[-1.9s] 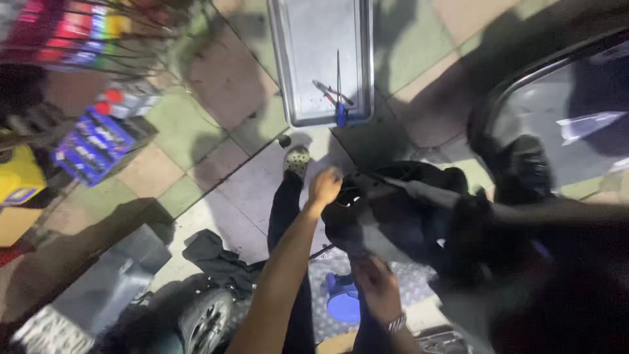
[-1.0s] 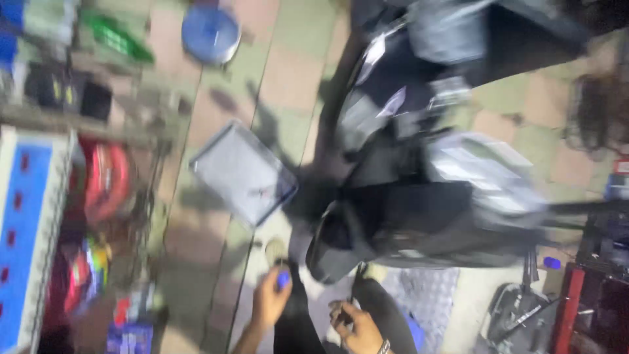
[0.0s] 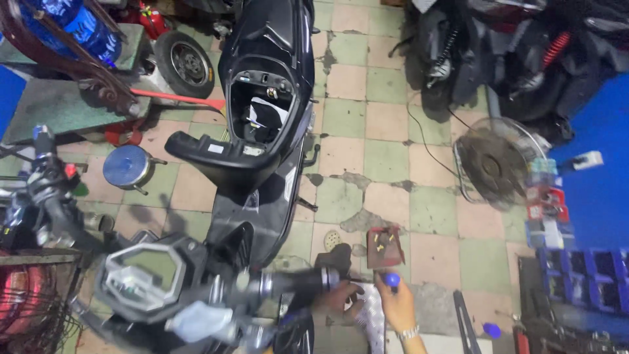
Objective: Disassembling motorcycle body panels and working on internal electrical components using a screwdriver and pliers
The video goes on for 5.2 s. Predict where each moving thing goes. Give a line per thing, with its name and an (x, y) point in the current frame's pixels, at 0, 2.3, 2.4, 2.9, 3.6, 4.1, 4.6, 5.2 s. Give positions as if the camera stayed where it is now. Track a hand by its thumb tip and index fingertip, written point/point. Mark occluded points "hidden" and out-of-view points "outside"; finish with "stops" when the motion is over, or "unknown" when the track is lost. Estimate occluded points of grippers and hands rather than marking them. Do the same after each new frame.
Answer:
blue-handled screwdriver: (390, 281) (272, 27) (269, 23) (263, 15) (266, 15) (268, 15) (261, 12) (261, 15)
left hand: (360, 307)/(364, 298) outside outside outside/(230, 5) (278, 40)/(269, 47) (270, 8)/(270, 10) (272, 24)/(289, 47) (280, 48)/(288, 41)
right hand: (376, 278)/(377, 274) (264, 32)/(260, 19) (258, 24)/(259, 19) (250, 24)/(266, 23) (279, 48)/(276, 47) (283, 40)/(270, 41) (267, 13)/(262, 13) (256, 11)/(258, 17)

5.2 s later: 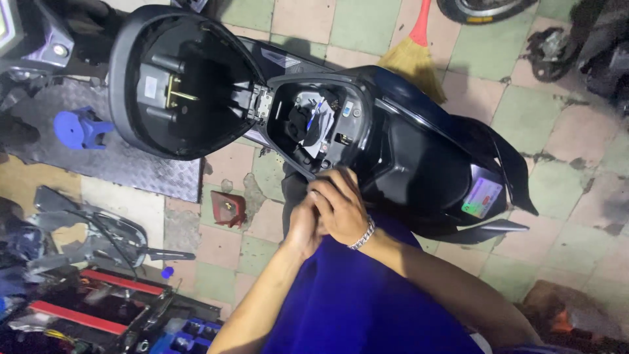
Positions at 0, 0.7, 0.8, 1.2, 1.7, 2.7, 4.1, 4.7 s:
left hand: (321, 191)/(329, 205) (325, 195)/(322, 178) (322, 189)/(322, 179) (326, 182)/(329, 179) (333, 185)/(331, 178) (329, 189)/(328, 181) (327, 179)/(327, 175) (322, 177)/(321, 176)
right hand: (312, 190)/(308, 189) (285, 206)/(306, 216) (288, 188)/(298, 200) (297, 198)/(301, 171) (307, 204)/(318, 186) (300, 210)/(301, 198) (304, 195)/(309, 199) (311, 198)/(324, 185)

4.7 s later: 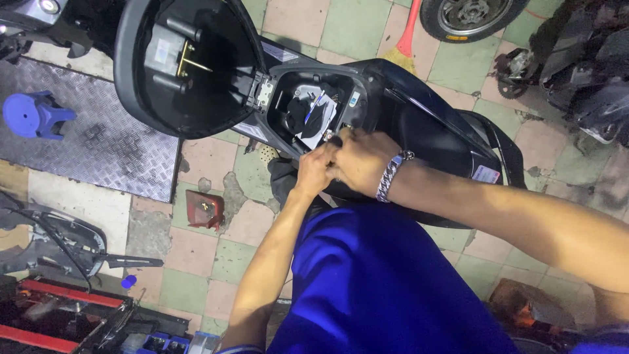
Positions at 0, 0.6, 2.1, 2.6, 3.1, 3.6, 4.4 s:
blue-handled screwdriver: hidden hidden (402, 98) (408, 86) (414, 75) (389, 81) hidden
left hand: (337, 162)/(336, 161) (337, 160)/(338, 151) (341, 160)/(336, 155) (338, 158)/(332, 155) (346, 135)/(342, 134) (368, 72)/(368, 66) (367, 85)/(366, 86)
right hand: (336, 176)/(348, 164) (350, 170)/(349, 152) (408, 102)/(407, 93) (382, 90)/(386, 82) (393, 68)/(402, 92) (376, 73)/(380, 90) (407, 114)/(425, 82)

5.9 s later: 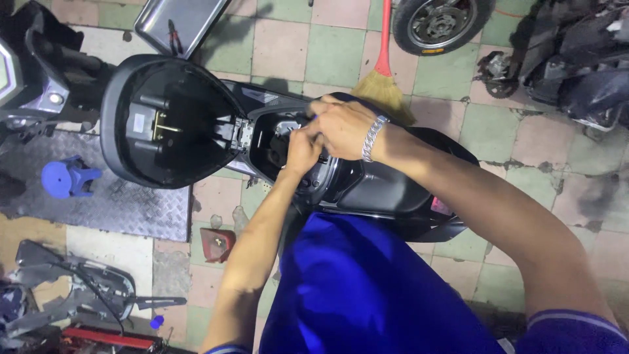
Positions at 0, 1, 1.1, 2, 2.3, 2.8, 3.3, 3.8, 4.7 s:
blue-handled screwdriver: hidden hidden hidden hidden (337, 115) (333, 137) (354, 157) (364, 163) (360, 159)
left hand: (321, 136)/(321, 142) (326, 132)/(324, 130) (325, 132)/(324, 125) (303, 133)/(296, 133) (284, 163)/(279, 158) (300, 169)/(302, 166) (321, 186)/(321, 187) stops
right hand: (321, 141)/(318, 131) (318, 130)/(326, 124) (324, 136)/(325, 127) (334, 139)/(328, 128) (348, 134)/(338, 126) (354, 146)/(341, 135) (379, 168)/(372, 157) (389, 175)/(382, 163) (384, 170)/(378, 158)

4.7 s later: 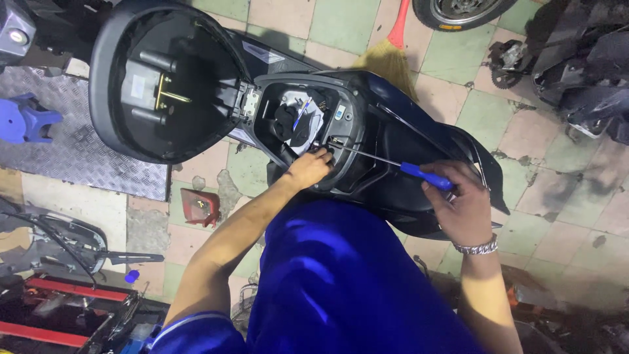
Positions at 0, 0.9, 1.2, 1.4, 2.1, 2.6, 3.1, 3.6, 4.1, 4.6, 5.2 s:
blue-handled screwdriver: (401, 166) (363, 148) (309, 118) (289, 103) (282, 100) (277, 99) (270, 96) (271, 100) (261, 100) (274, 80) hidden
black cloth: (291, 123) (291, 123) (298, 126) (289, 131) (282, 114) (282, 107) (301, 139) (298, 137) (300, 143) (294, 134) (293, 123)
white papers: (304, 120) (304, 120) (299, 111) (300, 116) (290, 115) (293, 115) (310, 118) stops
left hand: (328, 169)/(329, 168) (284, 139)/(280, 135) (293, 124)/(283, 114) (311, 120)/(309, 115) (296, 116)/(287, 110) (296, 115)/(278, 98) (310, 123)/(304, 101) (304, 124)/(291, 105) (306, 127)/(298, 115) (299, 121)/(289, 107) (303, 127)/(290, 110)
right hand: (425, 182)/(422, 170) (389, 165)/(390, 153) (324, 129)/(328, 124) (299, 113)/(303, 105) (287, 106)/(291, 98) (282, 108)/(287, 100) (275, 103)/(283, 98) (274, 105)/(280, 101) (255, 103)/(259, 97) (268, 83)/(277, 80) (277, 110)/(287, 110)

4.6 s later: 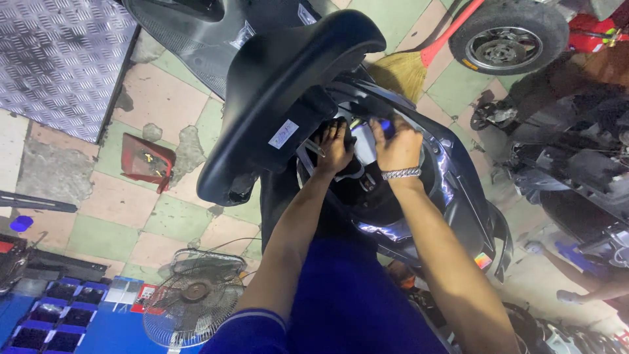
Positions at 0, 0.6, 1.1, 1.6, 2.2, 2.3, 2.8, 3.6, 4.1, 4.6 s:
blue-handled screwdriver: (381, 124) hidden hidden hidden (359, 141) (347, 139) (339, 137) (365, 143) (378, 138) (386, 139)
black cloth: (347, 160) (346, 145) (344, 148) (340, 154) hidden hidden hidden hidden hidden hidden
white papers: (364, 145) (361, 148) (359, 150) (353, 164) (372, 150) stops
left hand: (353, 145)/(344, 123) (352, 149)/(341, 124) (346, 150)/(342, 131) (337, 146)/(333, 136) (359, 160)/(381, 136) (353, 159)/(372, 147) (326, 139)/(322, 143) (366, 154)/(352, 149) (366, 151)/(374, 141) (380, 156)/(378, 137)
right hand: (374, 124)/(384, 124) (359, 147)/(366, 147) (358, 135)/(358, 140) (347, 125)/(345, 131) (348, 141)/(350, 128) (341, 144)/(339, 132) (323, 119)/(317, 119) (324, 107)/(317, 110) (315, 100)/(308, 103) (321, 99)/(312, 101)

